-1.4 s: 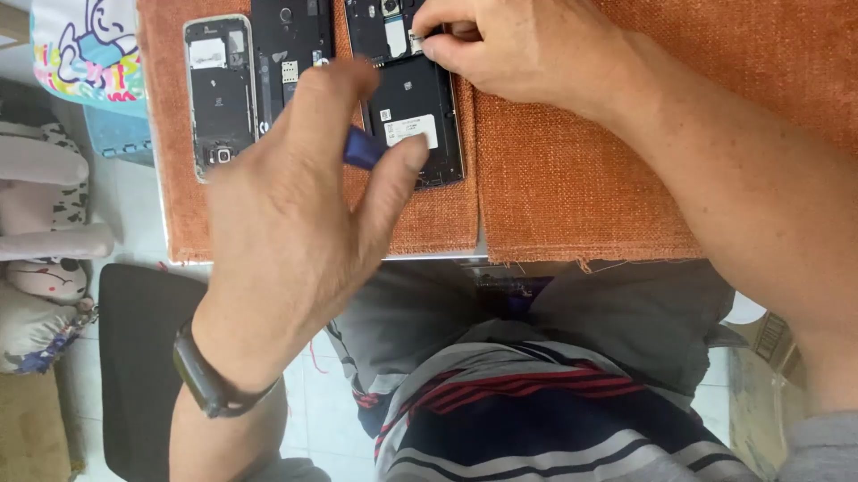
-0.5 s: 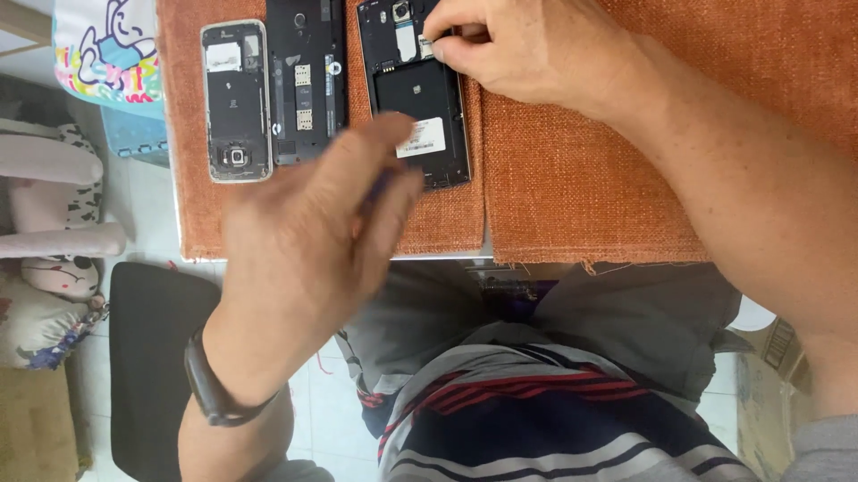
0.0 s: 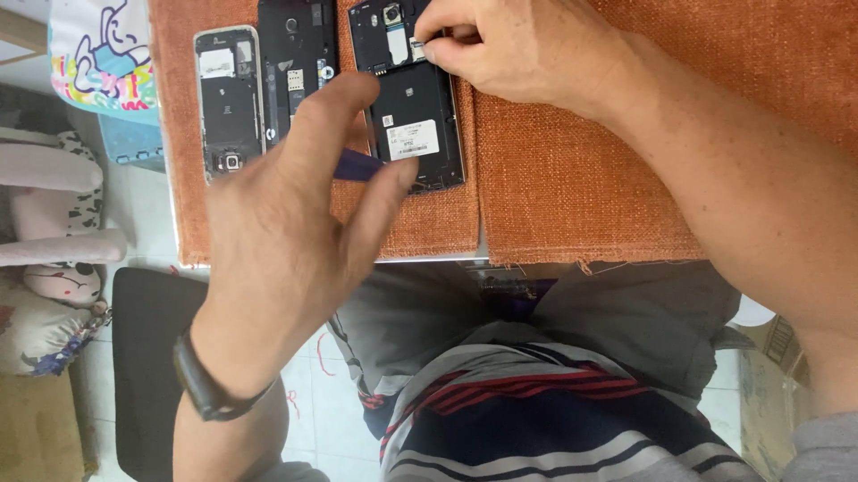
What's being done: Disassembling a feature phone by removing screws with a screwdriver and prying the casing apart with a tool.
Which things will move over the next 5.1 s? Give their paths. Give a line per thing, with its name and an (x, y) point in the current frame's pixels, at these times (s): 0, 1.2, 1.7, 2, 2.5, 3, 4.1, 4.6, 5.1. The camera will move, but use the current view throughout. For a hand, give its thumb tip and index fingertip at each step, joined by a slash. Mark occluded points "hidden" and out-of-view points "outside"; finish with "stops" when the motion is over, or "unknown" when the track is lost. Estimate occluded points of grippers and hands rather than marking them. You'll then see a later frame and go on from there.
blue-handled screwdriver: (359, 166) (374, 176) (367, 170) (367, 176) (370, 177) (367, 170) (377, 175) (376, 179) (370, 178)
left hand: (410, 164)/(366, 94) (390, 195)/(397, 107) (415, 162)/(380, 118) (380, 176)/(385, 136) (397, 182)/(383, 146) (412, 163)/(386, 127) (412, 185)/(396, 109) (403, 185)/(406, 109) (407, 174)/(394, 121)

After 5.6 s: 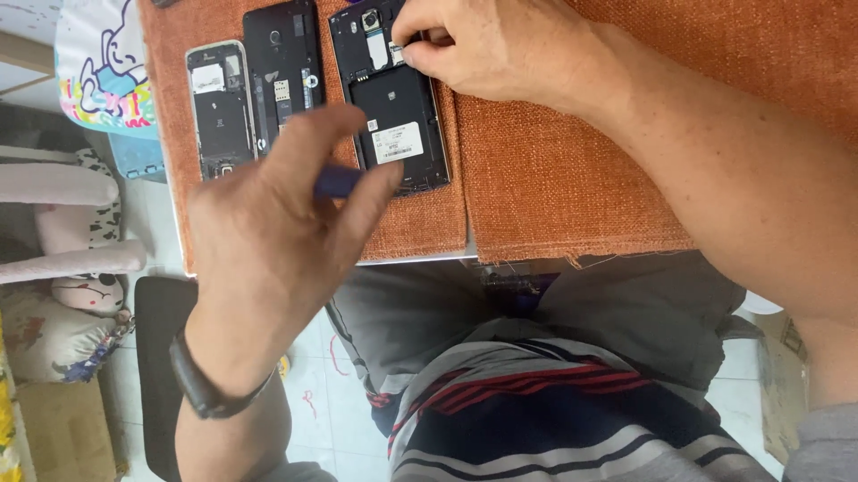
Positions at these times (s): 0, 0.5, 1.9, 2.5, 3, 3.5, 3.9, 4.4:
blue-handled screwdriver: (343, 182) (348, 185) (353, 182) (325, 170) (336, 196) (341, 186) hidden hidden
left hand: (401, 171)/(355, 129) (410, 165)/(362, 125) (377, 189)/(368, 118) (376, 149)/(334, 119) (351, 172)/(346, 163) (357, 190)/(341, 155) (378, 192)/(407, 161) (374, 176)/(371, 147)
right hand: (407, 48)/(408, 52) (409, 48)/(409, 50) (409, 44)/(417, 68) (415, 148)/(395, 131) (404, 104)/(397, 87) (411, 55)/(404, 50) (407, 57)/(398, 53) (416, 49)/(405, 54)

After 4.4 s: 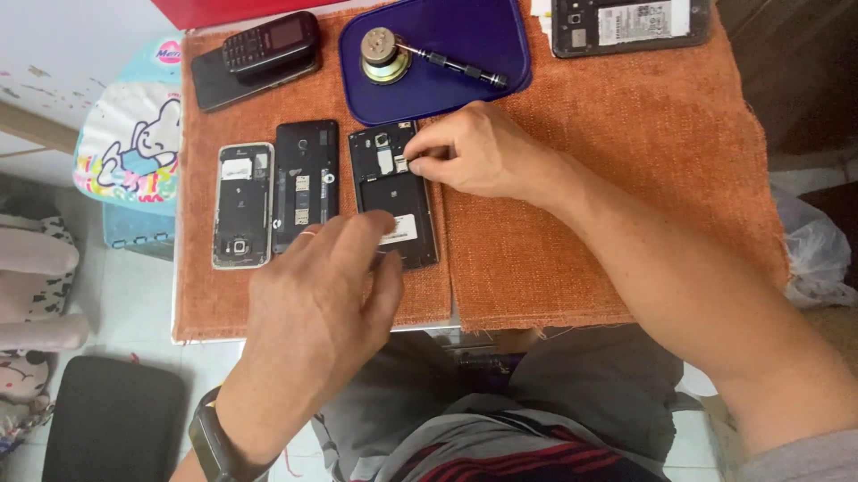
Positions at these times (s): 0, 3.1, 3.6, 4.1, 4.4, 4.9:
blue-handled screwdriver: hidden (363, 260) (325, 244) (341, 246) (371, 255) (405, 233)
left hand: (384, 251)/(386, 229) (352, 259)/(341, 255) (368, 238)/(305, 247) (379, 221)/(346, 186) (404, 242)/(351, 173) (337, 284)/(334, 252)

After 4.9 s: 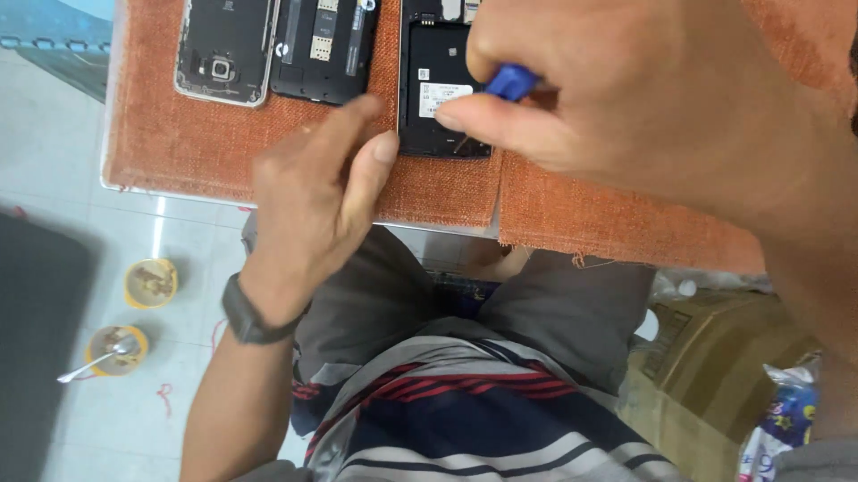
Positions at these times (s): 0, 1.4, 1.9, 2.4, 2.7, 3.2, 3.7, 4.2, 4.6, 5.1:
blue-handled screwdriver: (501, 94) (467, 88) (485, 95) (504, 102) (465, 91) (400, 72) (398, 83) (375, 114) (312, 134) (299, 149)
left hand: (387, 143)/(379, 103) (396, 113)/(397, 117) unknown
right hand: (443, 91)/(530, 86) (431, 72)/(405, 46) (441, 119)/(372, 62) (448, 117)/(455, 48) (440, 125)/(428, 84) (495, 140)/(503, 128) (555, 37)/(567, 44) outside outside outside

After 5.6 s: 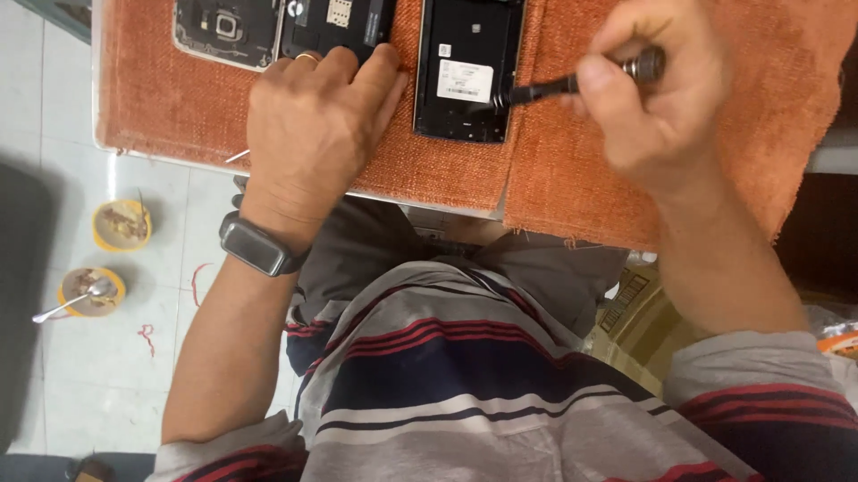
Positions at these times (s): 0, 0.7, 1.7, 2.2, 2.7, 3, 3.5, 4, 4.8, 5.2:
blue-handled screwdriver: (298, 130) (295, 131) (328, 119) (322, 125) (279, 207) (304, 127) (325, 93) (394, 80) (339, 61) (342, 61)
black precision screwdriver: (563, 86) (549, 105) hidden hidden hidden (493, 177) hidden hidden hidden hidden
left hand: (406, 65)/(383, 58) (394, 56)/(375, 54) (396, 70)/(379, 74) (389, 75)/(373, 58) (326, 173)/(247, 185) (298, 113)/(257, 136) (309, 118)/(309, 85) (417, 86)/(376, 70) (372, 65)/(363, 81) (372, 66)/(364, 79)
right hand: (600, 47)/(601, 54) (582, 71)/(575, 81) unknown

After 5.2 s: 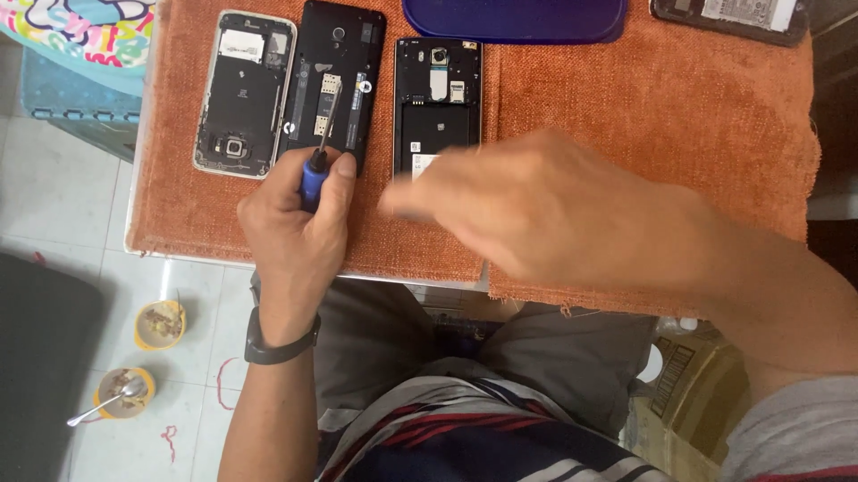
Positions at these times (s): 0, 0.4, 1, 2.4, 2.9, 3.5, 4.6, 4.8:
right hand: (463, 202)/(399, 210) (443, 208)/(405, 204) (449, 213)/(405, 197) (436, 200)/(410, 185) (443, 211)/(385, 208) (446, 206)/(394, 200) (492, 207)/(390, 220) (471, 202)/(398, 206)

